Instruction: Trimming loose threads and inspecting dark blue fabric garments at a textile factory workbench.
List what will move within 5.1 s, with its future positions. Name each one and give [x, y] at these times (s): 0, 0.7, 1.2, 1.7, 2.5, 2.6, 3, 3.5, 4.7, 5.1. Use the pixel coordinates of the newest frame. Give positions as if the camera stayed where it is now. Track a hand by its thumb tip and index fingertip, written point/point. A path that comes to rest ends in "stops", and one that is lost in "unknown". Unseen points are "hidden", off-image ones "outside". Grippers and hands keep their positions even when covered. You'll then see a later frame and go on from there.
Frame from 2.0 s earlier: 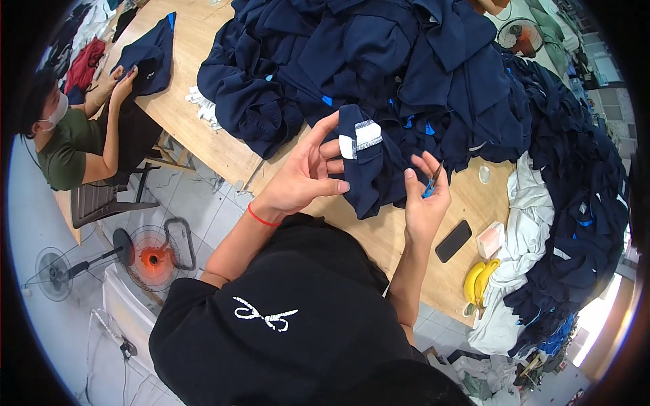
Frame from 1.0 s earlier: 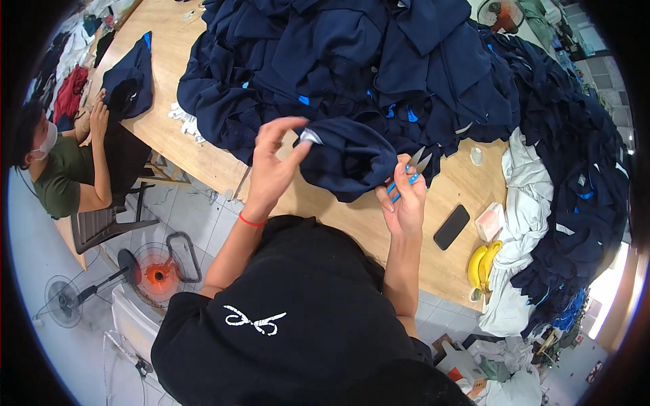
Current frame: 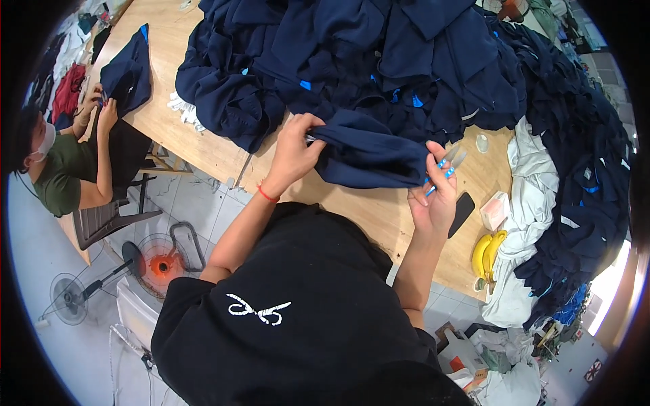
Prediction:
navy blue shorts: [368, 152] [380, 166] [388, 173] [381, 159] [352, 152] [354, 152] [347, 156] [334, 155] [327, 153] [325, 154]
blue thread snips: [446, 170] [493, 191] [430, 189] [384, 166] [454, 189] [455, 189] [447, 191] [405, 175] [368, 145] [380, 142]
left hand: [326, 137]/[322, 121] [318, 162]/[321, 127] [340, 200]/[342, 190] [348, 142]/[355, 139] [250, 124]/[294, 100] [250, 118]/[284, 99] [252, 134]/[301, 103] [273, 139]/[326, 112] [275, 132]/[329, 112] [276, 136]/[324, 116]
right hand: [433, 158]/[429, 141] [486, 180]/[490, 173] [425, 176]/[419, 175] [367, 156]/[380, 152] [446, 188]/[443, 185] [444, 186]/[439, 181] [439, 179]/[437, 177] [380, 157]/[385, 139] [347, 139]/[344, 143] [362, 134]/[357, 142]

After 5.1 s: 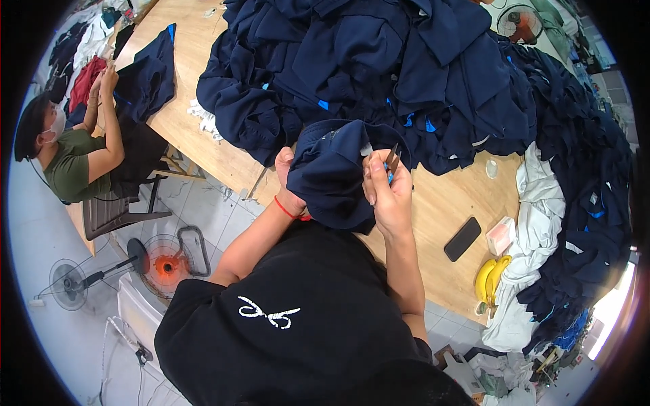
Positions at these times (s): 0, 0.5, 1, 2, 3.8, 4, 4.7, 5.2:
navy blue shorts: [338, 175] [342, 182] [347, 183] [349, 163] [353, 170] [354, 170] [358, 184] [365, 178]
blue thread snips: [391, 166] [373, 160] [382, 160] [367, 187] [377, 188] [385, 182] [491, 21] [445, 161]
left hand: [292, 154]/[339, 137] [313, 157]/[311, 140] [344, 169]/[347, 166] [343, 176]/[349, 171] [344, 171]/[345, 151] [344, 174]/[347, 153] [331, 155]/[331, 144] [338, 146]/[339, 135]
right hand: [374, 158]/[369, 166] [357, 156]/[356, 163] [363, 155]/[364, 164] [352, 178]/[365, 181] [362, 175]/[366, 165] [363, 173]/[365, 174] [482, 1]/[465, 1] [435, 149]/[428, 154]

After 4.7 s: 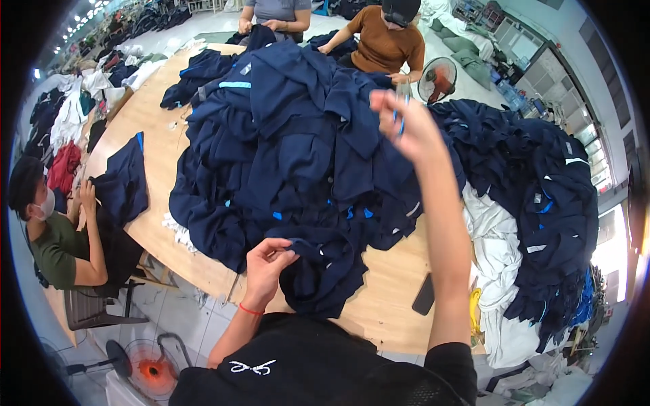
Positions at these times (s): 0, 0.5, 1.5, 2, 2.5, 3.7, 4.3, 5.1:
navy blue shorts: [321, 272] [326, 266] [321, 272] [316, 273] [313, 269] [332, 279] [322, 271] [322, 274]
blue thread snips: [400, 112] [390, 237] [385, 288] [378, 288] hidden [407, 290] [377, 294] [370, 301]
left hand: [295, 252]/[294, 243] [300, 244]/[300, 236] [280, 257]/[276, 256] [272, 255]/[268, 253] [301, 255]/[298, 249] [347, 292]/[339, 261] [337, 300]/[335, 274] [323, 295]/[314, 284]
right hand: [392, 97]/[379, 101] [379, 229]/[375, 235] [385, 280]/[382, 281] [375, 283]/[374, 281] [382, 277]/[383, 278] [397, 281]/[395, 277] [352, 290]/[353, 289] [352, 295]/[351, 295]

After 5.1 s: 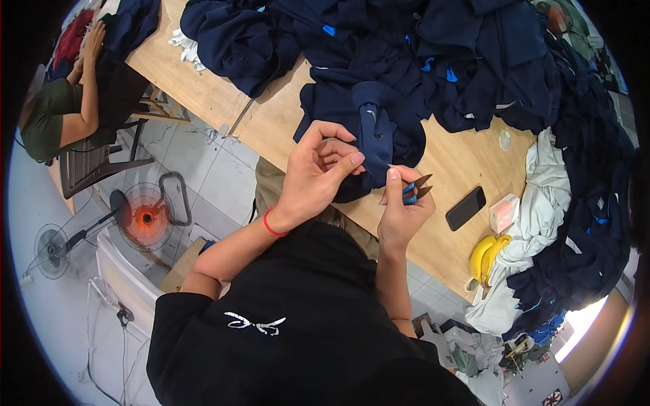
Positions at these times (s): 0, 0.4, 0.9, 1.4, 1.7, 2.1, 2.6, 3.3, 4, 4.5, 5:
navy blue shorts: [364, 127] [367, 123] [365, 124] [368, 125] [366, 125] [378, 141] [377, 142] [385, 129] [370, 137] [358, 137] [354, 132]
blue thread snips: [415, 190] [418, 189] [421, 187] [425, 199] [417, 198] [422, 194] [439, 203] [437, 208] [409, 185] [441, 193] [388, 164]
left hand: [358, 158]/[349, 138] [368, 154]/[371, 134] [366, 158]/[373, 142] [361, 165]/[342, 148] [365, 169]/[362, 157] [372, 159]/[372, 152] [394, 155]/[404, 146] [393, 165]/[394, 159] [356, 134]/[361, 134] [290, 135]/[299, 116] [297, 135]/[300, 117]
right hand: [395, 172]/[393, 171] [391, 173]/[391, 175] [397, 171]/[395, 174] [402, 177]/[404, 180] [380, 179]/[394, 166] [400, 176]/[394, 174] [418, 176]/[418, 172] [409, 185]/[419, 177] [377, 162]/[383, 153] [427, 176]/[422, 182] [366, 150]/[364, 144]

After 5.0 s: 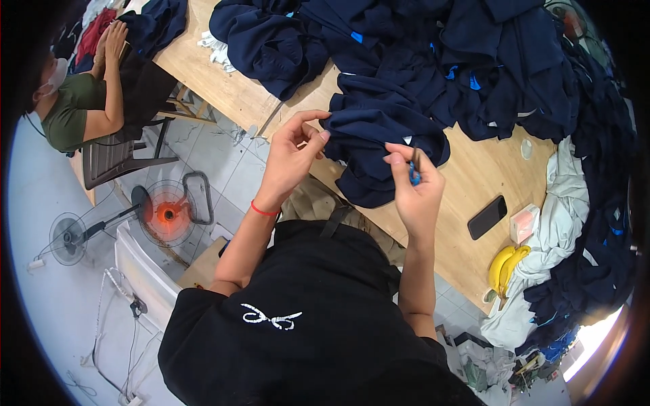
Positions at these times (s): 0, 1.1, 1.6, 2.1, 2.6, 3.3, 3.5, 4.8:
navy blue shorts: [382, 137] [396, 125] [394, 125] [395, 125] [396, 153] [393, 140] [391, 142] [397, 145]
blue thread snips: [414, 170] [426, 185] [421, 182] [436, 197] [461, 170] [453, 161] [452, 160] [462, 206]
left hand: [326, 138]/[330, 121] [389, 156]/[391, 127] [391, 165]/[399, 136] [394, 164]/[401, 136] [388, 147]/[394, 140] [389, 120]/[388, 112] [372, 118]/[347, 98] [356, 201]/[364, 161]
right hand: [394, 155]/[392, 148] [401, 173]/[426, 169] [400, 171]/[425, 169] [403, 175]/[436, 162] [456, 148]/[451, 161] [456, 146]/[450, 145] [449, 144]/[448, 142] [452, 194]/[456, 188]

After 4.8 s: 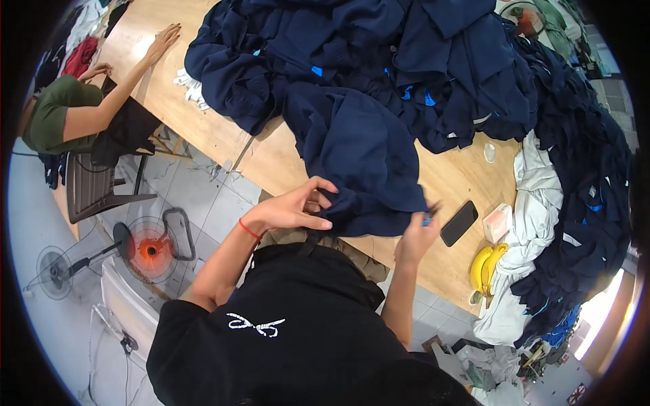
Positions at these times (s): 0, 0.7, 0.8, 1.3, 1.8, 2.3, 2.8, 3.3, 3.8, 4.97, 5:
navy blue shorts: [361, 167] [478, 123] [484, 94] [363, 172] [370, 182] [365, 185] [369, 196] [350, 198] [361, 194] [359, 184] [360, 184]
blue thread snips: [430, 215] [624, 221] [617, 279] [428, 255] [460, 200] [454, 177] [413, 250] [423, 212] [464, 219] [447, 223] [448, 223]
right hand: [419, 206]/[422, 200] [616, 188]/[632, 181] unknown

